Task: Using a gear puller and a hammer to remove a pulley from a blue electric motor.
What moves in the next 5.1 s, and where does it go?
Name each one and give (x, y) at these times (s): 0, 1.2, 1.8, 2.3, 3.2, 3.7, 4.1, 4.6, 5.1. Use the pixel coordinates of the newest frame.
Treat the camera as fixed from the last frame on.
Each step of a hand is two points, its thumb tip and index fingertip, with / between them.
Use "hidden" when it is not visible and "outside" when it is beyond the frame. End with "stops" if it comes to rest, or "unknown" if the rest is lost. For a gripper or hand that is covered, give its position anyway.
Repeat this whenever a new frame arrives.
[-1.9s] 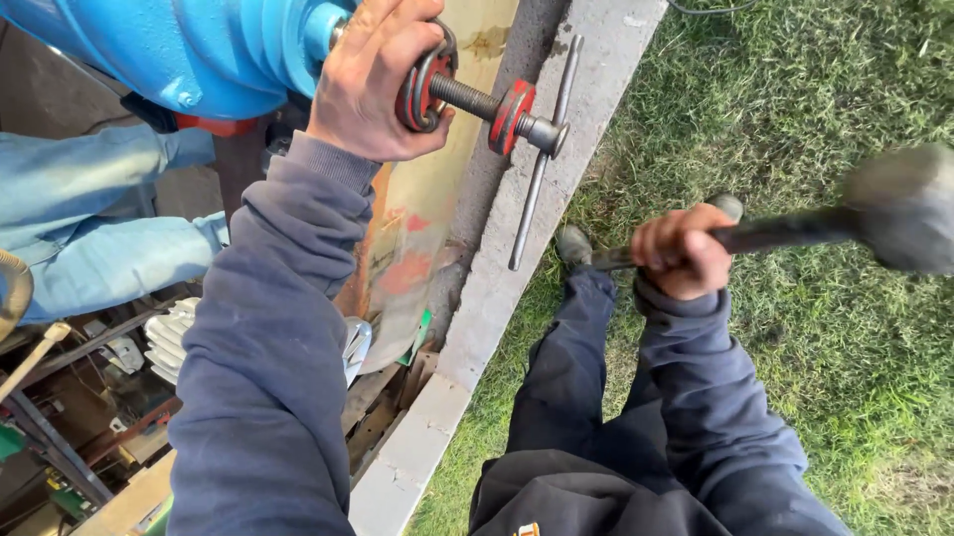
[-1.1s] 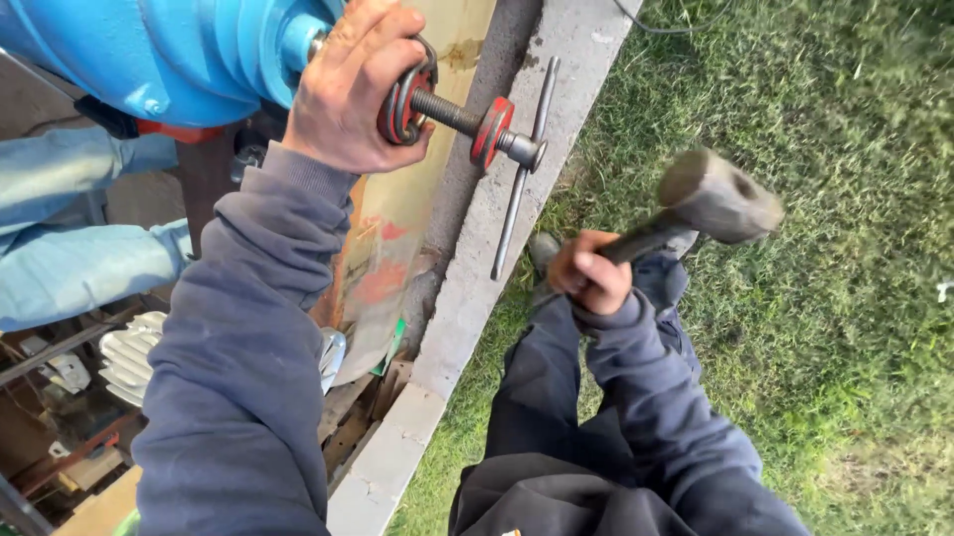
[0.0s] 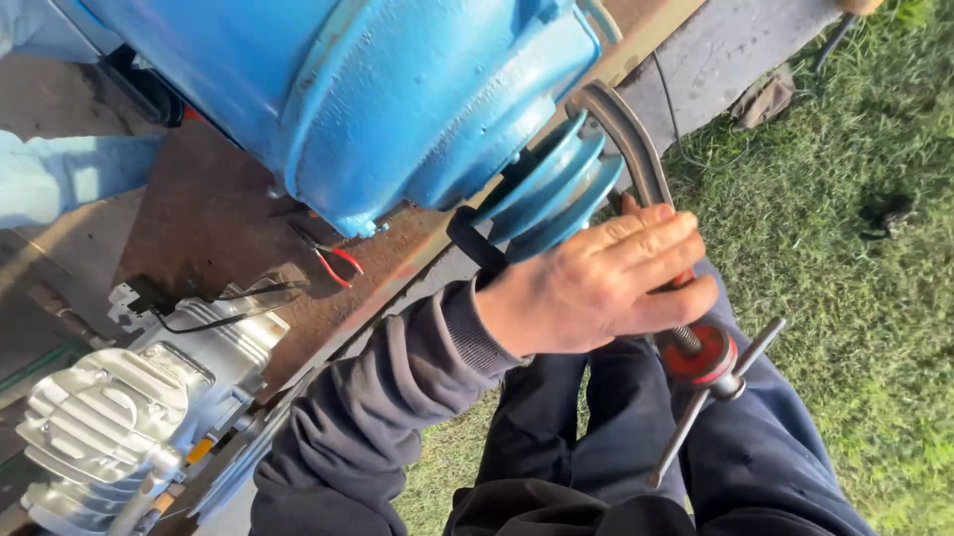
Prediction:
red and steel gear puller: (668, 283) (673, 290) (688, 283) (689, 283) (705, 278) (712, 298) (750, 305) (793, 305) (784, 274)
left hand: (672, 285)/(702, 278) (639, 302)/(761, 260) (753, 335)/(724, 249) (753, 332)/(737, 242) (739, 302)/(774, 245) (691, 346)/(863, 241) (728, 345)/(808, 225) (766, 334)/(849, 229) (745, 312)/(844, 220)
right hand: (648, 290)/(644, 249) (659, 465)/(645, 433) (712, 534)/(714, 484) outside/(760, 504) (719, 512)/(729, 486) (741, 447)/(765, 396) (810, 487)/(830, 379) (862, 486)/(862, 362) (840, 348)/(856, 336)

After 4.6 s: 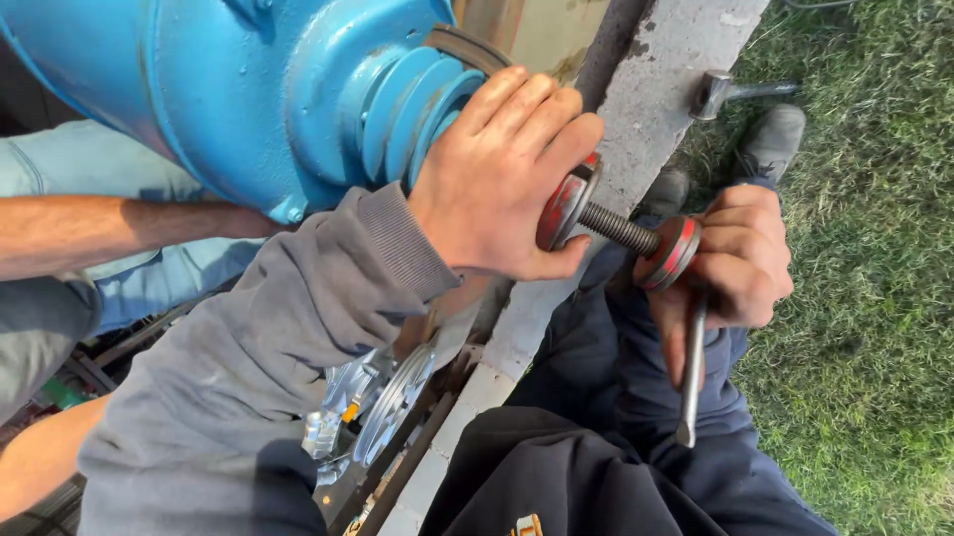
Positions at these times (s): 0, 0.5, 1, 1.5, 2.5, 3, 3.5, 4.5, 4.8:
steel club hammer: (735, 92) (735, 92) (735, 92) (735, 92) hidden hidden hidden hidden (725, 129)
red and steel gear puller: (574, 208) (558, 182) (553, 169) (563, 172) (573, 167) (573, 168) (573, 170) hidden hidden
left hand: (574, 239)/(587, 125) (560, 222)/(561, 122) (537, 228)/(497, 170) (581, 195)/(510, 194) unknown
right hand: (655, 371)/(694, 251) (643, 242)/(689, 224) (642, 313)/(674, 216) (627, 321)/(687, 222) (711, 301)/(702, 186) unknown

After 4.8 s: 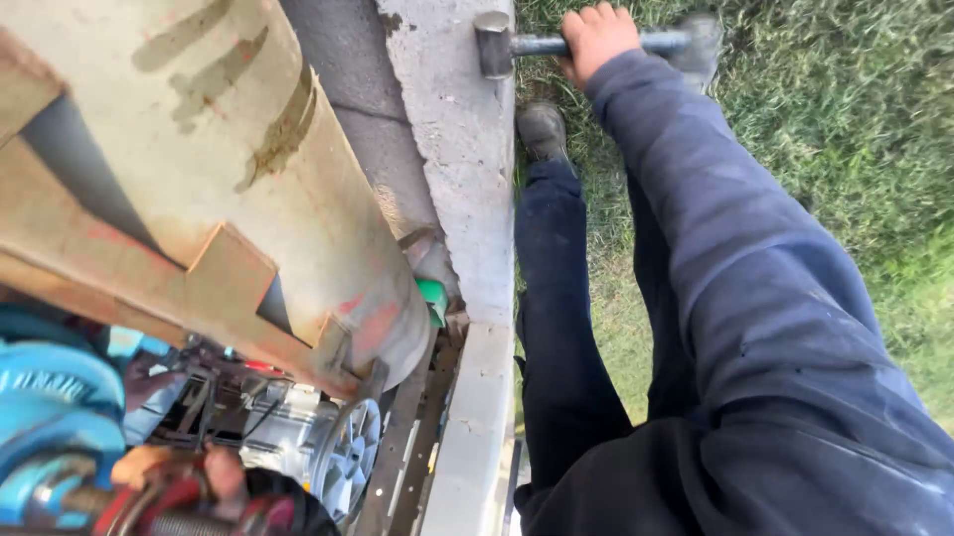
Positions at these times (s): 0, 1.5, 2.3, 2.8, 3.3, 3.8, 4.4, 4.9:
steel club hammer: (544, 45) (510, 322) (671, 348) (695, 363) (699, 363) (662, 368) (552, 241) (489, 142)
red and steel gear puller: hidden (273, 258) (250, 257) (246, 259) (248, 253) (252, 262) (264, 283) (256, 328)
right hand: (564, 68)/(574, 45) (483, 362)/(497, 361) (598, 334)/(601, 347) (648, 351)/(631, 358) (625, 343)/(605, 355) (599, 350)/(582, 364) (539, 258)/(556, 282) (496, 196)/(517, 200)

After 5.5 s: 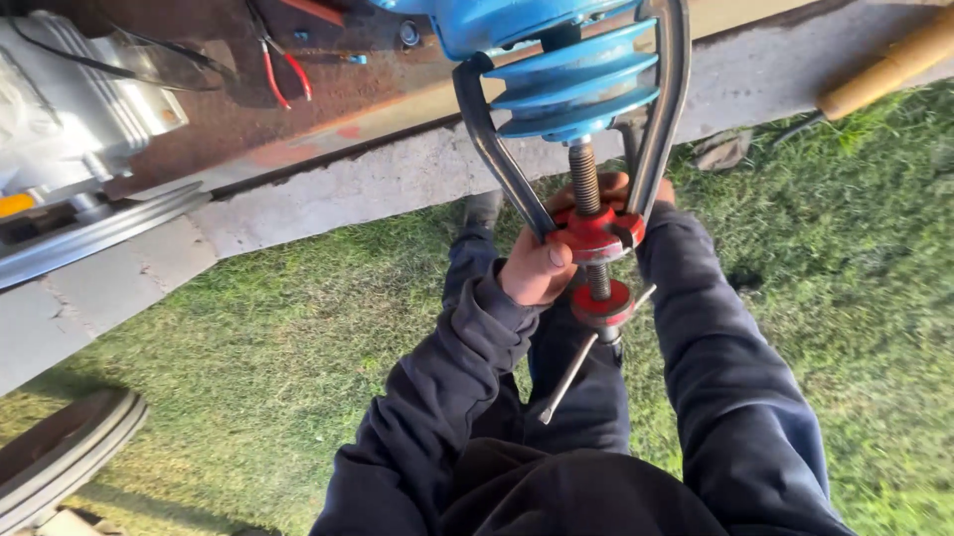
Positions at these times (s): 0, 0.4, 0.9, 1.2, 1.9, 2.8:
steel club hammer: (635, 156) (771, 342) outside outside outside outside
red and steel gear puller: (593, 231) (628, 239) (635, 219) (634, 200) (643, 200) (605, 203)
left hand: (559, 256)/(610, 185) (646, 267)/(657, 230) (639, 201)/(659, 179) (634, 183)/(655, 139) (641, 182)/(665, 143) (604, 195)/(624, 171)
right hand: (610, 190)/(611, 183) (729, 340)/(777, 308) outside outside outside outside

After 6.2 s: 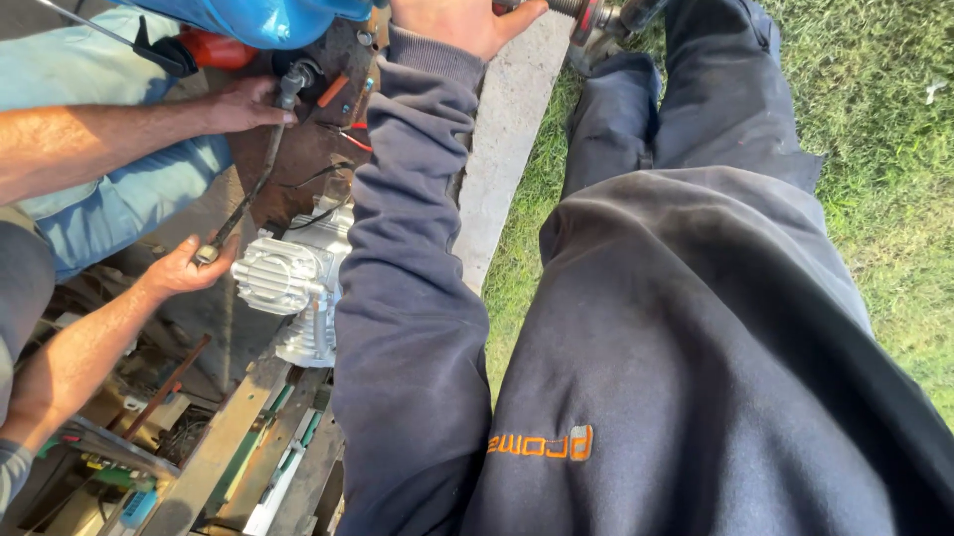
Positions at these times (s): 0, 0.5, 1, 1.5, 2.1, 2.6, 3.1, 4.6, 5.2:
steel club hammer: hidden hidden outside (780, 138) (709, 111) (878, 127) (854, 145) (869, 145) (867, 114)
red and steel gear puller: hidden outside (493, 2) outside outside outside outside outside outside

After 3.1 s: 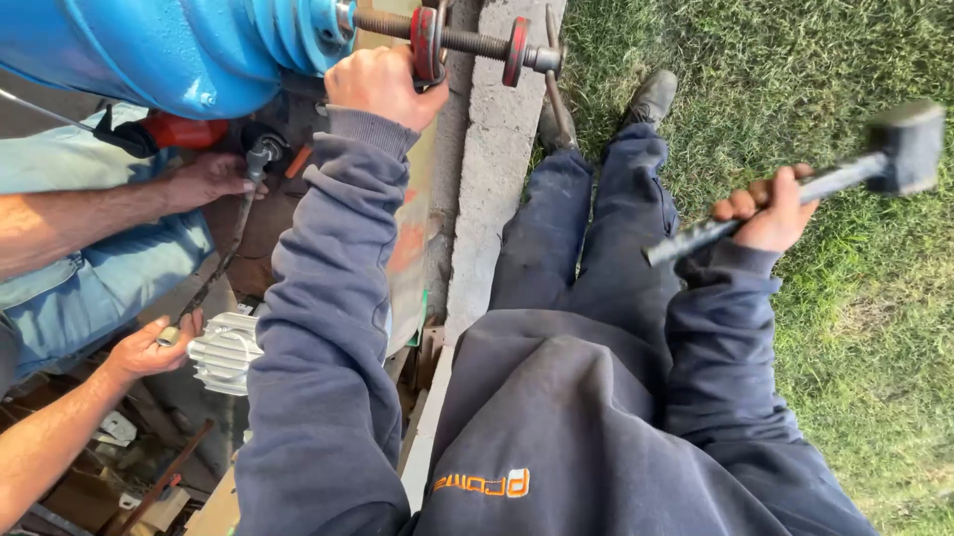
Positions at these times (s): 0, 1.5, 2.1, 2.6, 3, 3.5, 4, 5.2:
steel club hammer: (835, 179) (853, 178) (845, 146) (838, 158) (797, 120) (692, 132) (674, 217) (536, 8)
red and steel gear puller: (435, 39) (426, 30) (421, 27) (428, 35) (432, 36) (433, 35) (441, 44) (411, 92)
left hand: (449, 76)/(412, 73) (444, 65)/(410, 65) (439, 67)/(403, 65) (442, 69)/(406, 68) (448, 74)/(411, 71) (449, 74)/(414, 73) (446, 107)/(403, 61) (430, 118)/(393, 108)
right hand: (760, 169)/(769, 166) (850, 134)/(861, 129) (846, 109)/(839, 118) (859, 113)/(859, 115) (761, 143)/(766, 139) (656, 173)/(663, 160) (666, 201)/(659, 208) (534, 54)/(538, 52)

